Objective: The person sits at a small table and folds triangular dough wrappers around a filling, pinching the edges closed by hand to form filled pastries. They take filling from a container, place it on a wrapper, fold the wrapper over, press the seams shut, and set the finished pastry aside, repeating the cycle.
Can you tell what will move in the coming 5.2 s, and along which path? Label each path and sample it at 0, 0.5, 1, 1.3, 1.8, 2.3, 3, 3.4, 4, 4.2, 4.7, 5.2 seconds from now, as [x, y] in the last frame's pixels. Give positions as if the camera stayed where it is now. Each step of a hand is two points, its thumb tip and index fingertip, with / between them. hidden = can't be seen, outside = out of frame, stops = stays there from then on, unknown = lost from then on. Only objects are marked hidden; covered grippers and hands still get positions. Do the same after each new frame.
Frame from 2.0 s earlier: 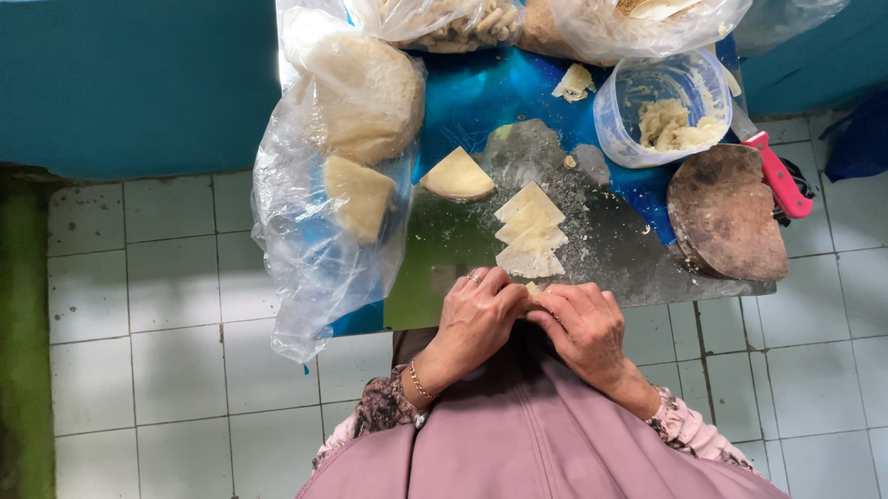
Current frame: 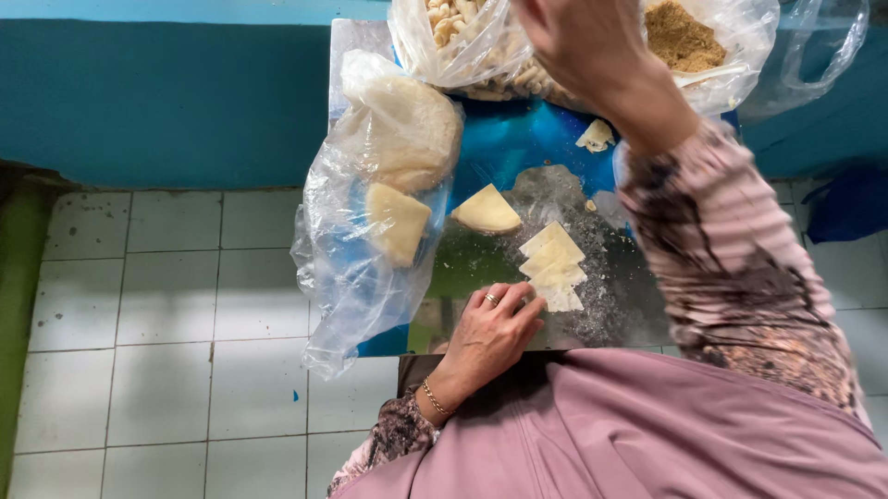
white plastic spoon: [701, 76] [701, 76] [701, 76] [701, 76] [652, 80] [689, 72] [568, 288] [565, 288] [710, 85] [677, 62] [672, 80] [672, 80]
triangular dough wrapper: [559, 295] [559, 295] [559, 295] [559, 295] [559, 295] [559, 295] [559, 295] [559, 295] [559, 295] [559, 295] [543, 295] [539, 292]
left hand: [538, 324]/[538, 305] [542, 332]/[535, 317] [532, 324]/[535, 294] [532, 323]/[533, 297] [526, 312]/[524, 298] [523, 307]/[522, 297] [521, 308]/[534, 286] [525, 313]/[537, 291] [527, 311]/[532, 289] [518, 299]/[517, 287] [512, 294]/[506, 289] [508, 294]/[503, 291]

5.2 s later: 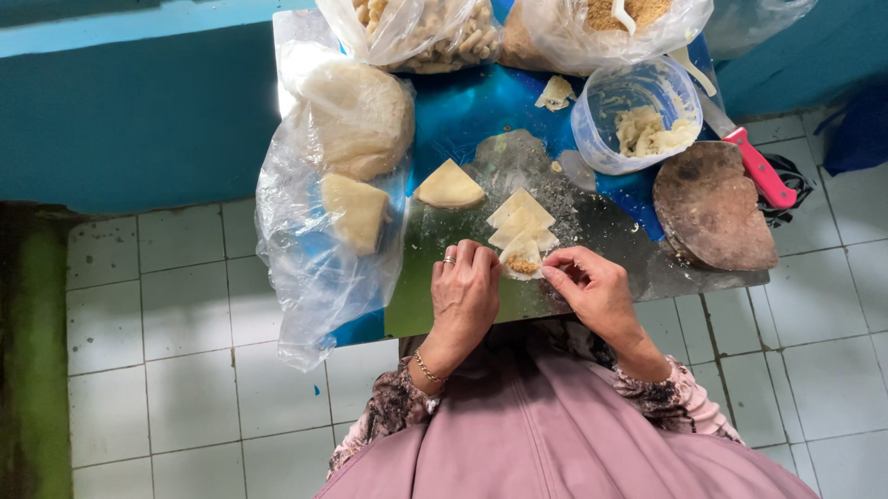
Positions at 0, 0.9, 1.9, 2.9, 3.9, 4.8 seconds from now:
triangular dough wrapper: [522, 261] [521, 262] [519, 258] [523, 282] [524, 279] [525, 271]
left hand: [499, 267]/[492, 264] [503, 293]/[515, 275] [511, 259]/[510, 254] [513, 293]/[514, 290] [510, 291]/[517, 288] [519, 278]/[517, 273]
right hand: [546, 269]/[549, 259] [534, 292]/[522, 268] [530, 275]/[524, 263] [531, 295]/[530, 289] [531, 293]/[533, 285] [531, 285]/[528, 261]

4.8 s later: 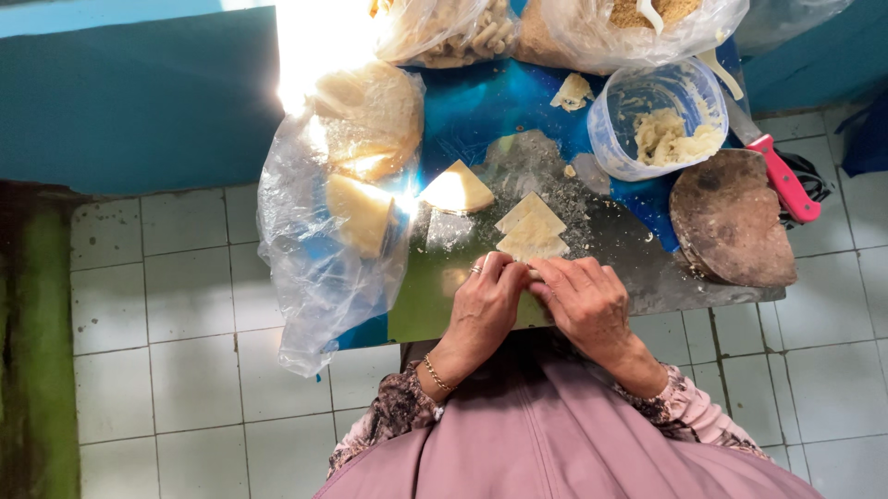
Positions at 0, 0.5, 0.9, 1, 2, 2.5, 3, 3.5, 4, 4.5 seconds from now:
white plastic spoon: [649, 14] [649, 14] [649, 14] [649, 14] outside [618, 20] [642, 82] [550, 237] [575, 220] outside
left hand: [525, 279]/[523, 274] [536, 274]/[533, 271] [546, 283]/[543, 266] [548, 283]/[545, 264] [532, 273]/[532, 257] [517, 259]/[518, 246] [516, 260]/[517, 243] [524, 254]/[532, 226] [516, 259]/[519, 231] [530, 262]/[524, 221]

